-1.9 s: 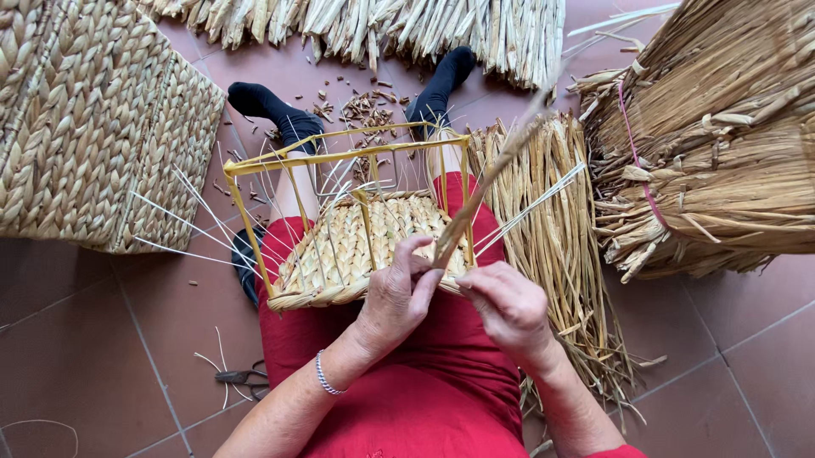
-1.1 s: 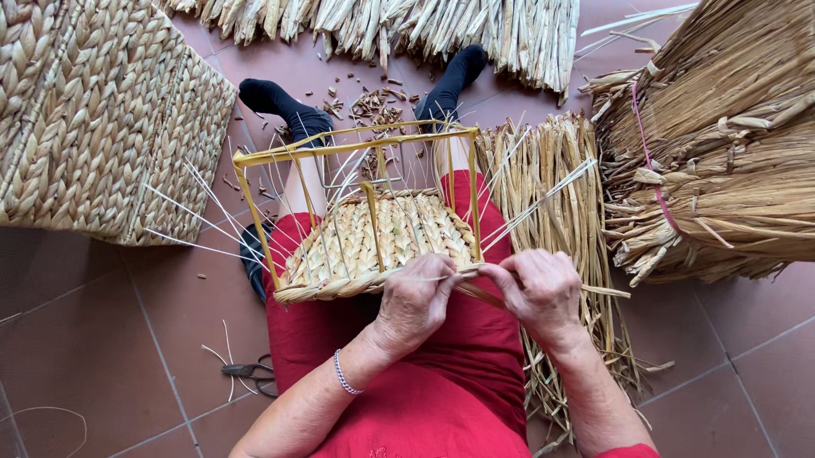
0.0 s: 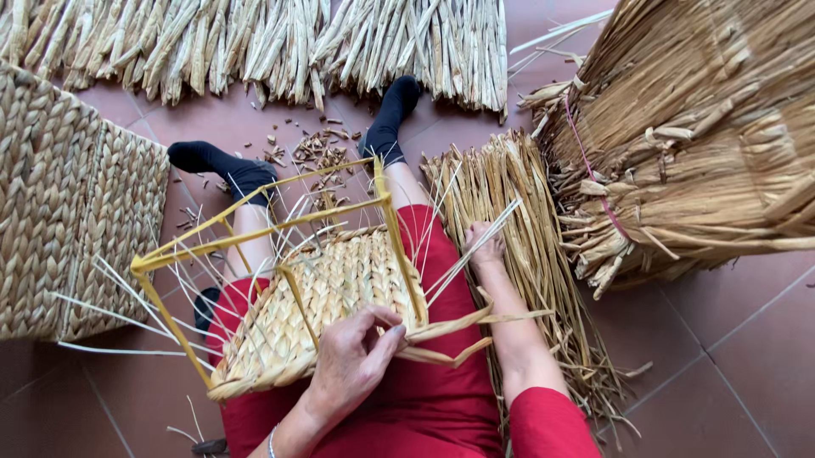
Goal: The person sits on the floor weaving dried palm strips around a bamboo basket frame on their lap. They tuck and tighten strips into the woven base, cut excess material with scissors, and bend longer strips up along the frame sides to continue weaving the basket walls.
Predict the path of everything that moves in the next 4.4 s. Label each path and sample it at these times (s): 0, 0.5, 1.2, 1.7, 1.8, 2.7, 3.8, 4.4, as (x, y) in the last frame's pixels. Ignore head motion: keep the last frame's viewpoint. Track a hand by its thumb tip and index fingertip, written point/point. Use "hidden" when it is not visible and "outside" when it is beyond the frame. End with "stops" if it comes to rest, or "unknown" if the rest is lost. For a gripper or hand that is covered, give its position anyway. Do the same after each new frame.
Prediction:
long dried palm strip: (503, 274) (539, 269) (534, 327) (518, 277) (516, 272) (516, 416) hidden hidden
left hand: (400, 329)/(396, 323) (399, 329)/(395, 321) (397, 360)/(390, 360) (398, 345)/(388, 344) (396, 335)/(388, 330) (396, 322)/(377, 269) (396, 299)/(390, 287) (407, 363)/(401, 316)
right hand: (461, 222)/(469, 220) (515, 221)/(524, 211) (439, 343)/(448, 335) (404, 334)/(423, 324) (404, 333)/(414, 322) (421, 327)/(421, 322) (408, 237)/(404, 230) (457, 258)/(449, 265)

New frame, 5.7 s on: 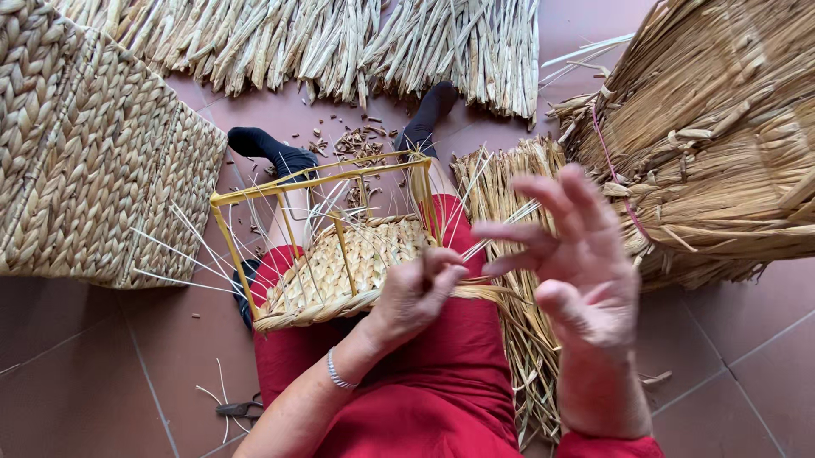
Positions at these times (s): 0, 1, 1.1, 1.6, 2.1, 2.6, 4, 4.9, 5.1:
left hand: (459, 280)/(459, 265) (390, 315)/(411, 322) (413, 338)/(423, 331) (418, 289)/(423, 266) (439, 247)/(412, 206) (422, 255)/(407, 214) (324, 369)/(330, 374) (426, 273)/(421, 259) (396, 257)/(410, 261)
right hand: (563, 288)/(547, 236) (457, 262)/(451, 255) (450, 258)/(447, 245) (454, 244)/(441, 240) (447, 244)/(431, 244) (442, 258)/(444, 249) (442, 278)/(424, 255) (442, 265)/(434, 260) (441, 263)/(432, 259)

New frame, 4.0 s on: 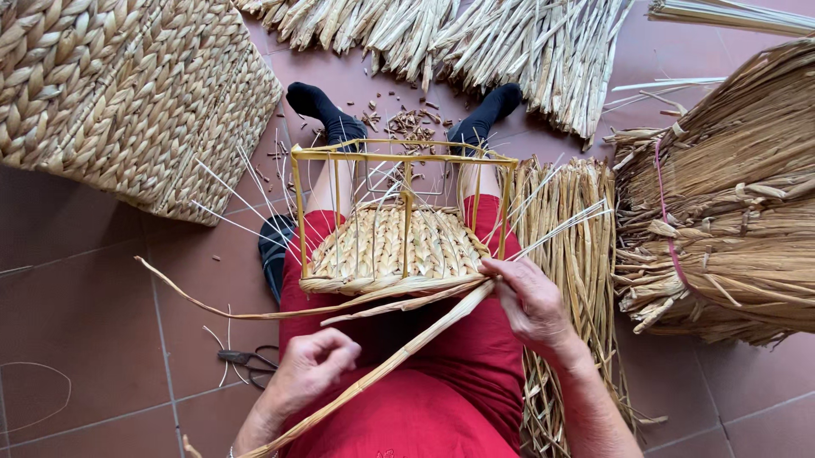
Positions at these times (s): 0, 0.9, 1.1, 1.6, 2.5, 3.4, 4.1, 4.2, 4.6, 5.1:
left hand: (351, 346)/(355, 352) (478, 277)/(473, 262) (456, 255)/(466, 262) (461, 328)/(452, 271) (426, 311)/(417, 311) (395, 311)/(407, 288) (452, 274)/(445, 272) (455, 269)/(443, 272) (423, 256)/(431, 263) (412, 284)/(413, 253)
right hand: (496, 286)/(486, 260) (493, 272)/(486, 265) (494, 271)/(485, 264) (478, 278)/(476, 269) (486, 265)/(487, 263) (482, 283)/(471, 262) (472, 280)/(468, 265) (474, 278)/(469, 263) (474, 271)/(468, 258) (459, 283)/(460, 270)

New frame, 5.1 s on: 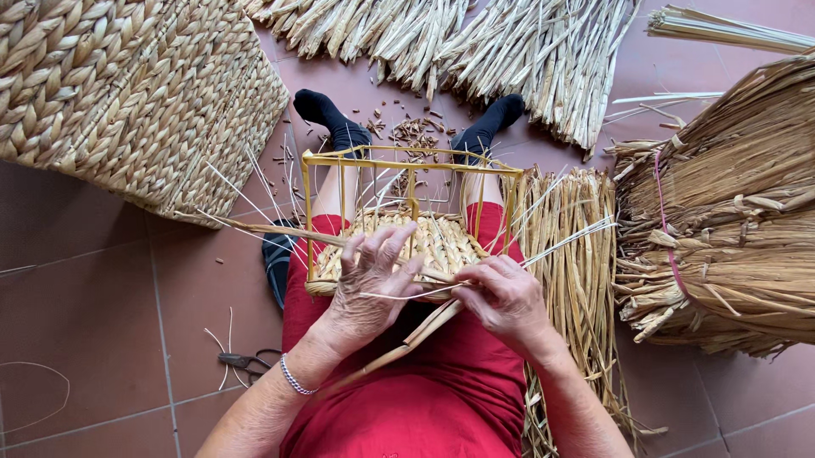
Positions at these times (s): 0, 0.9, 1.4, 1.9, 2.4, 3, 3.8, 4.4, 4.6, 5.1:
partly woven basket with yellow frame: (405, 234) (406, 236) (409, 209) stops
left hand: (417, 288)/(418, 257) (359, 291)/(338, 294) (361, 258)/(336, 263) (368, 269)/(340, 274) (371, 265)/(345, 269) (365, 270)/(348, 267) (439, 270)/(441, 265) (394, 249)/(397, 238) (398, 288)/(404, 270) (361, 278)/(344, 270)
right hand: (463, 288)/(464, 276) (513, 286)/(515, 282) (496, 257)/(499, 257) (491, 269)/(508, 250) (466, 268)/(459, 247) (466, 250)/(461, 240) (462, 249)/(456, 234) (447, 248)/(451, 244) (453, 246)/(456, 241) (451, 243)/(456, 220)

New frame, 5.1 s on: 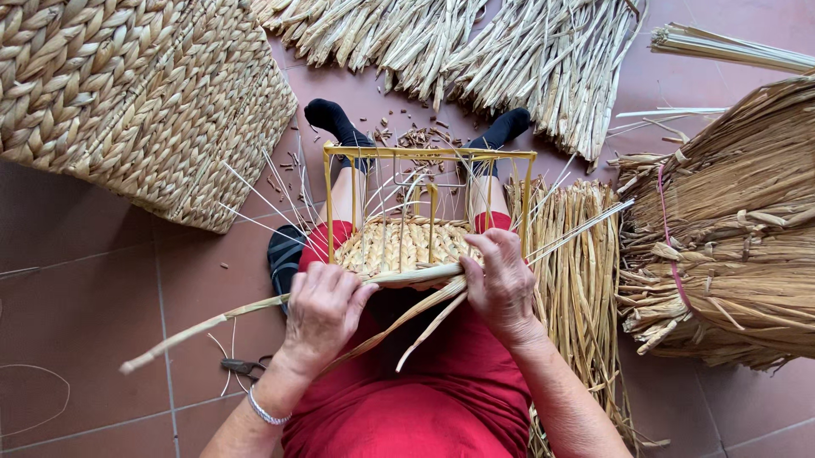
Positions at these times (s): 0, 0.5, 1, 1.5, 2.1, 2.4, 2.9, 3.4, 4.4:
left hand: (376, 290)/(360, 282) (401, 313)/(393, 307) (422, 287)/(429, 272) (409, 240)/(417, 212) (401, 260)/(402, 222) (410, 273)/(414, 248) (381, 295)/(380, 316) (354, 286)/(356, 277) (212, 294)/(238, 288)
right hand: (466, 257)/(472, 235) (460, 270)/(450, 256) (453, 261)/(452, 239) (446, 245)/(441, 230) (450, 255)/(451, 236) (439, 256)/(443, 247) (423, 251)/(432, 237) (493, 268)/(498, 250) (541, 273)/(544, 278)

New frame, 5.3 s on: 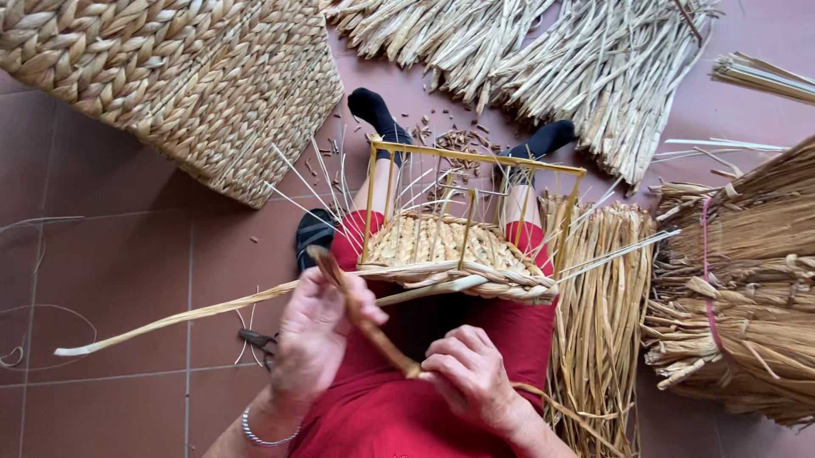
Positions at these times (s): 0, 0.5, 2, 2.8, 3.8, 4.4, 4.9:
partly woven basket with yellow frame: (462, 233) (458, 231) (459, 229) (463, 230) (456, 232) (436, 245) (429, 243)
long dried palm strip: (410, 369) (145, 314) (271, 300) (333, 271) (287, 270) (392, 291) (389, 291)
left hand: (325, 289)/(339, 276) (274, 268)/(263, 256) (383, 286)/(376, 281) (435, 259)/(429, 256) (391, 274)/(384, 260) (352, 291)/(338, 290) (340, 292)/(331, 291)
right hand: (427, 366)/(434, 359) (445, 289)/(443, 268) (451, 279)/(443, 254) (460, 271)/(455, 260) (430, 268)/(436, 266) (614, 302)/(614, 297) (547, 284)/(558, 280)

